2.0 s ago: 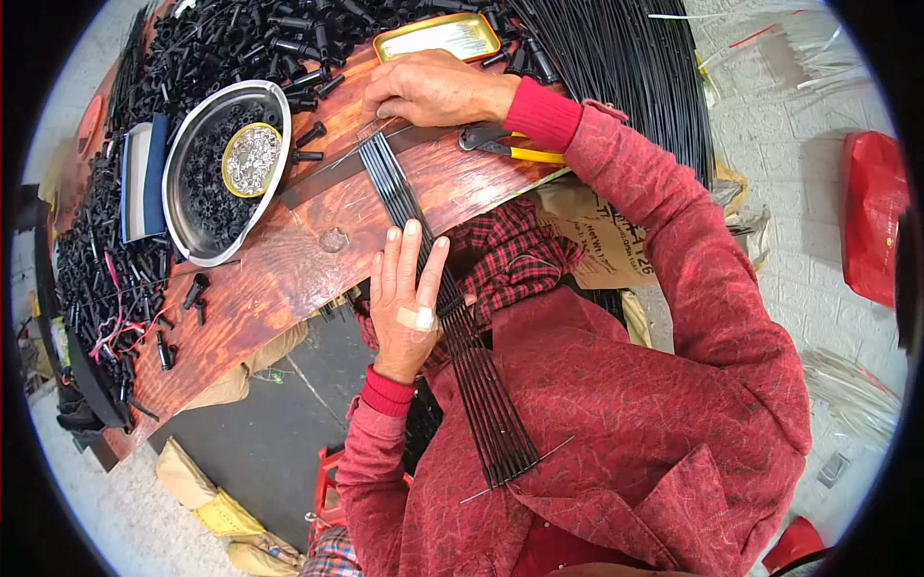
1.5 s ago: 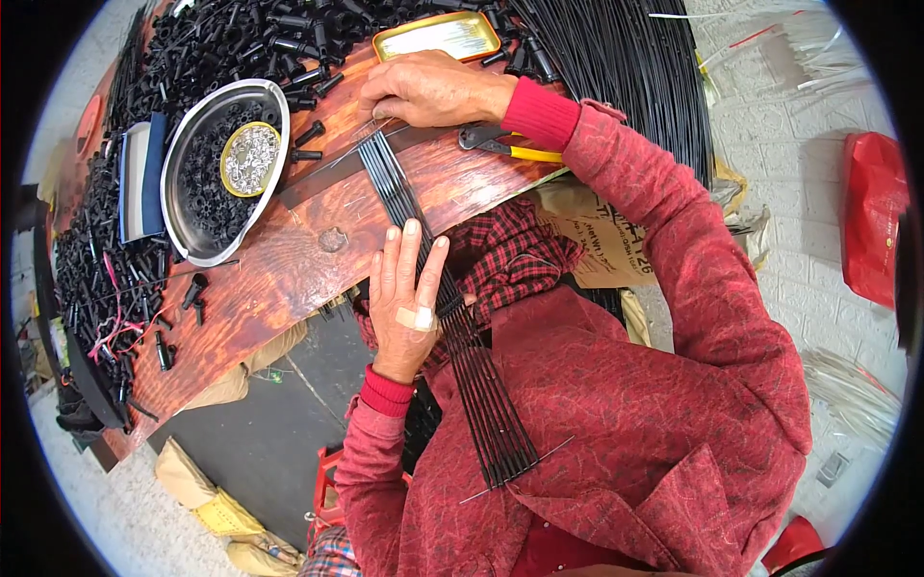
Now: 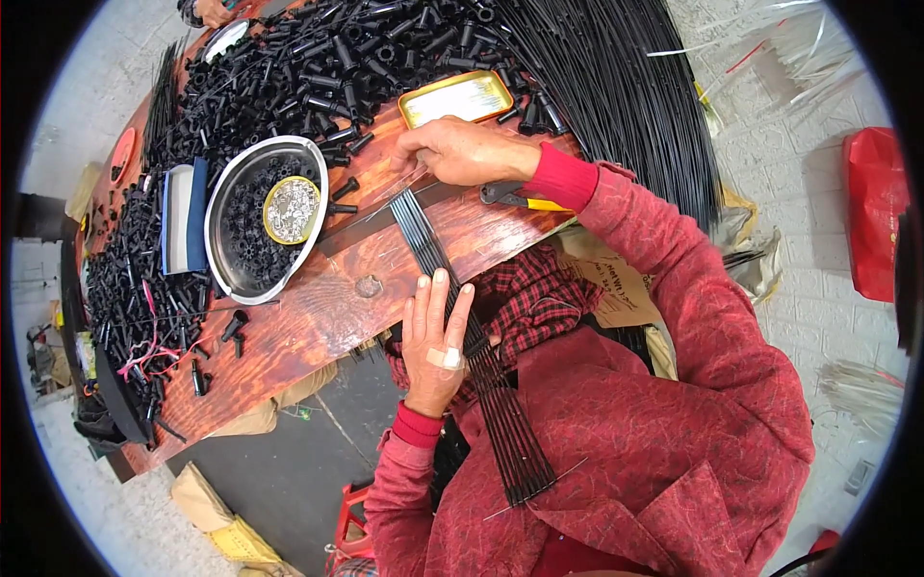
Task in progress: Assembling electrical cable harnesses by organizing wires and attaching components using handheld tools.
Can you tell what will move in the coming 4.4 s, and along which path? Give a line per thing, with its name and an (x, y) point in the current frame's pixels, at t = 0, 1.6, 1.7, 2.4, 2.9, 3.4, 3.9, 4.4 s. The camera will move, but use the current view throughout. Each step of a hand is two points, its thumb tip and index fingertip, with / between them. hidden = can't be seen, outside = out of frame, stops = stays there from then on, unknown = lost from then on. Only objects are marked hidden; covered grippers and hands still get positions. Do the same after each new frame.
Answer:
bundle of thin black ribs: (474, 346) (476, 342) (480, 343) (481, 309) (471, 245) (536, 307) (522, 299) (500, 286)
left hand: (489, 334)/(468, 287) (477, 322)/(465, 289) (475, 324)/(468, 291) (427, 299)/(465, 256) (375, 233)/(380, 211) (508, 387)/(521, 381) (522, 382)/(512, 373) (509, 371)/(506, 367)
right hand: (420, 160)/(397, 164) (527, 367)/(485, 360) (529, 383)/(486, 379) (487, 381)/(484, 363) (564, 422)/(535, 377) (548, 226)/(570, 227) (504, 197)/(521, 199) (463, 198)/(485, 207)

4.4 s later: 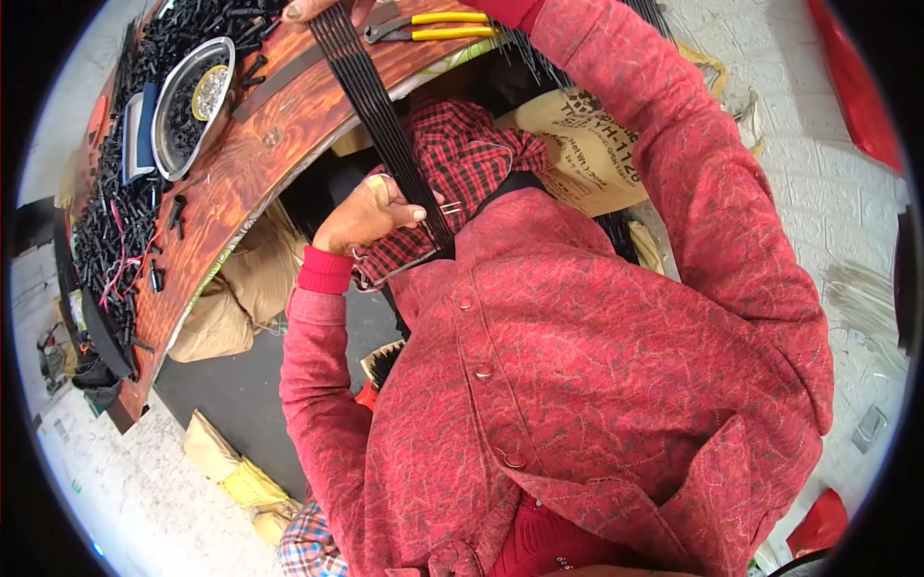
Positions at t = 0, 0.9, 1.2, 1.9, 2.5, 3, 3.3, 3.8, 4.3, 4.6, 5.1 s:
bundle of thin black ribs: (371, 101) (368, 141) (396, 172) (440, 210) (449, 223) (420, 195) (370, 167) (276, 198) (278, 182) (288, 185) (267, 225)
red checkered cloth: (455, 162) (455, 162) (455, 162) (455, 162) (455, 162) (455, 162) (455, 162) (432, 201) (447, 202) (453, 198) (426, 217)
left hand: (421, 216)/(421, 214) (399, 233)/(396, 220) (401, 264)/(409, 250) (418, 305)/(433, 293) (420, 300)/(437, 293) (340, 259)/(353, 228) (422, 327)/(435, 310) (415, 251)/(410, 238) (435, 153)/(426, 149) (450, 138)/(434, 135) (560, 221)/(564, 201)
right hand: (290, 12)/(322, 19) (331, 15)/(375, 32) (418, 176)/(373, 150) (465, 230)/(459, 205) (438, 240)/(472, 221) (405, 212)/(439, 200) (341, 183)/(381, 175) (244, 214)/(292, 209) (242, 204)/(282, 203) (259, 201)/(302, 203) (249, 244)/(289, 238)

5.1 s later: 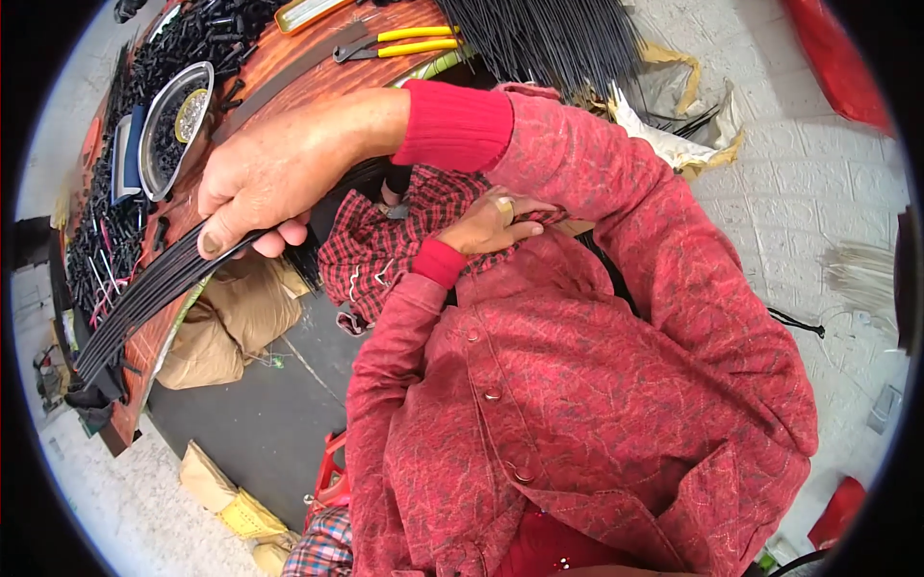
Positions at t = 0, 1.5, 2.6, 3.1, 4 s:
bundle of thin black ribs: (231, 238) (248, 127) (252, 113) (295, 129) (386, 235)
red checkered cloth: (404, 238) (337, 215) stops
left hand: (540, 234)/(544, 213) (235, 111)/(235, 91) (269, 112)/(271, 83) (238, 108)/(215, 77) (576, 284)/(646, 240)
right hand: (212, 256)/(253, 252) (272, 142)/(264, 143) (282, 143)/(284, 164) (295, 138)/(296, 160) (314, 146)/(308, 167)

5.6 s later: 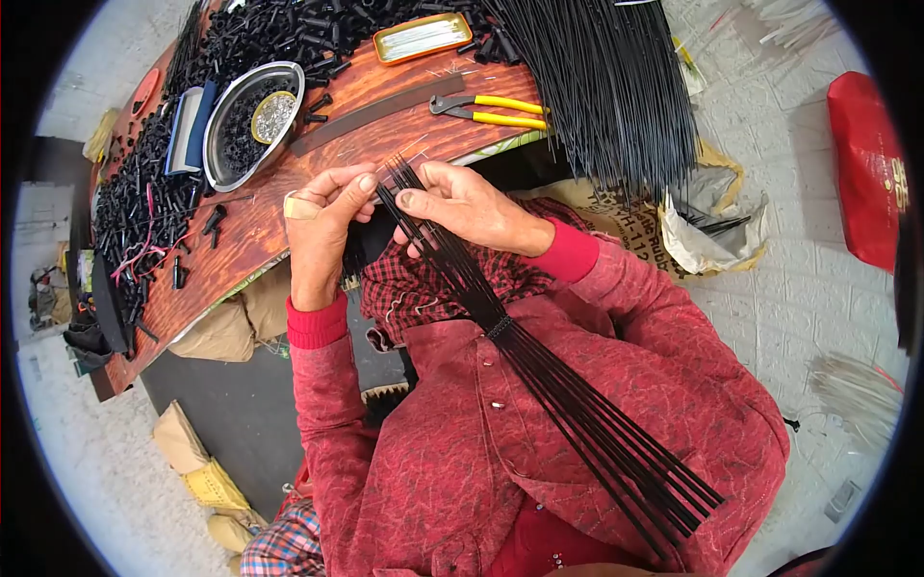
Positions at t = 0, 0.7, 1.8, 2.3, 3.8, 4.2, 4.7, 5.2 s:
bundle of thin black ribs: (501, 330) (503, 329) (503, 324) (508, 319) (515, 313) (511, 312) (514, 311) (523, 308)
black plastic runner tube: hidden hidden hidden hidden (351, 70) (342, 129) hidden hidden
left hand: (371, 178)/(371, 167) (374, 179)/(375, 164) (380, 181)/(379, 164) (352, 59)/(337, 36) (359, 76)/(353, 68) (332, 123)/(349, 112) (345, 87)/(340, 83) (348, 81)/(343, 76)
right hand: (404, 193)/(404, 205) (397, 200)/(387, 201) (396, 205)/(399, 208) (412, 191)/(416, 199) (415, 189)/(417, 198) (413, 184)/(415, 196) (418, 183)/(422, 197) (434, 179)/(434, 194)

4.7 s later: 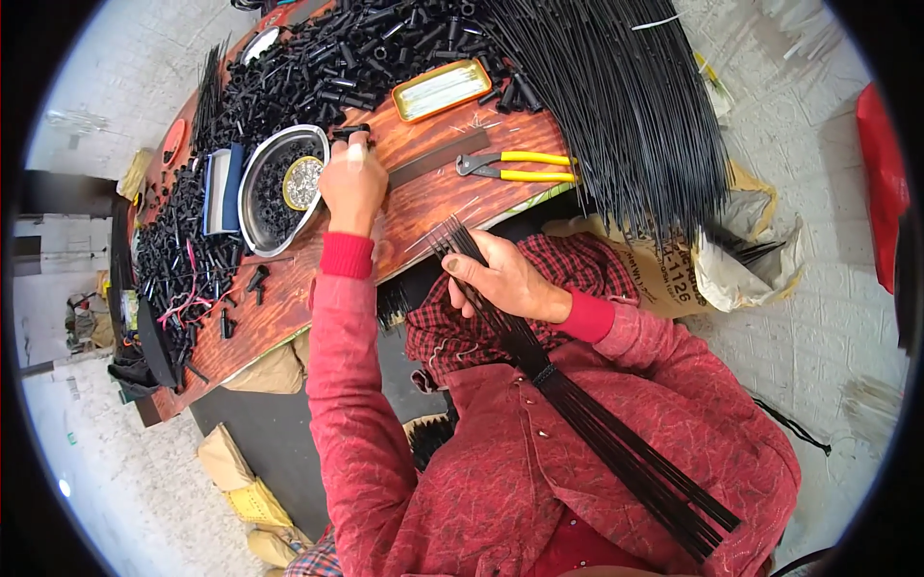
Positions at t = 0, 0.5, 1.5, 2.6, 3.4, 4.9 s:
black plastic runner tube: (351, 131) (352, 124) (407, 257) (399, 259) (406, 267) (405, 264)
left hand: (368, 149)/(363, 143) (370, 143)/(364, 137) (397, 258)/(400, 243) (390, 267)/(396, 243) (399, 276)/(403, 254) (394, 270)/(402, 245)
right hand: (447, 258)/(453, 267) (462, 253)/(465, 263) (439, 275)/(436, 282) (434, 276)/(430, 280) (435, 274)/(432, 283) (431, 280)/(430, 287)

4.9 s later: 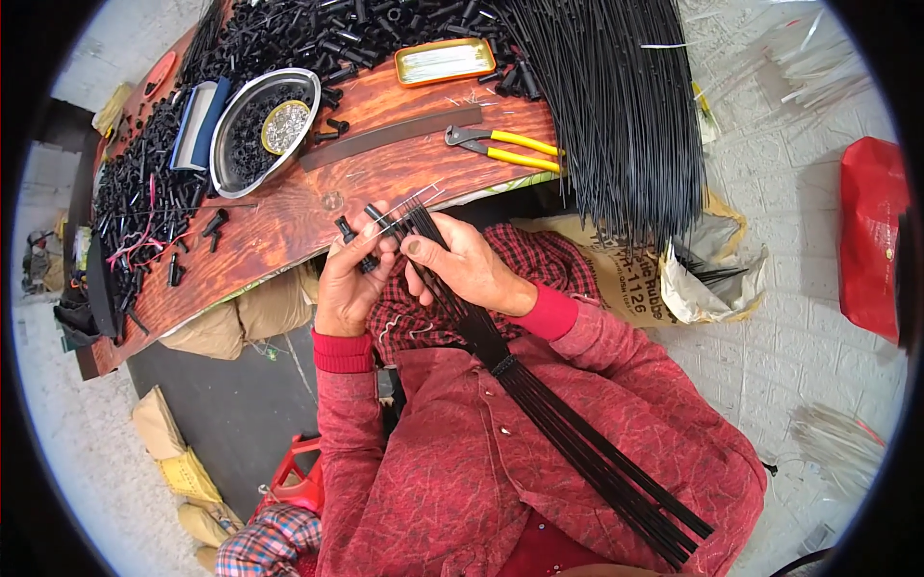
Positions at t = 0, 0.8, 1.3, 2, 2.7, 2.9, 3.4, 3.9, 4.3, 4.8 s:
black plastic runner tube: (354, 241) (355, 233) (355, 240) (341, 271) (342, 262) (338, 259) (333, 259) (330, 261) (320, 265) (312, 269)
black plastic runner tube: (381, 221) (376, 220) (376, 226) (372, 231) (374, 224) (368, 228) (358, 231) (359, 229) (349, 237) (343, 237)
left hand: (367, 226)/(378, 204) (361, 224)/(367, 203) (363, 233)/(367, 217) (329, 258)/(368, 230) (369, 245)/(375, 225) (370, 243)/(366, 232) (359, 240)/(356, 240) (360, 243)/(359, 235) (350, 254)/(348, 229) (346, 252)/(342, 226)
right hand: (409, 238)/(402, 249) (407, 240)/(398, 249) (404, 247)/(399, 256) (395, 253)/(389, 262) (396, 245)/(396, 250) (394, 248)/(389, 251) (389, 250)/(375, 252) (389, 249)/(377, 259) (381, 259)/(373, 267) (382, 256)/(384, 267)

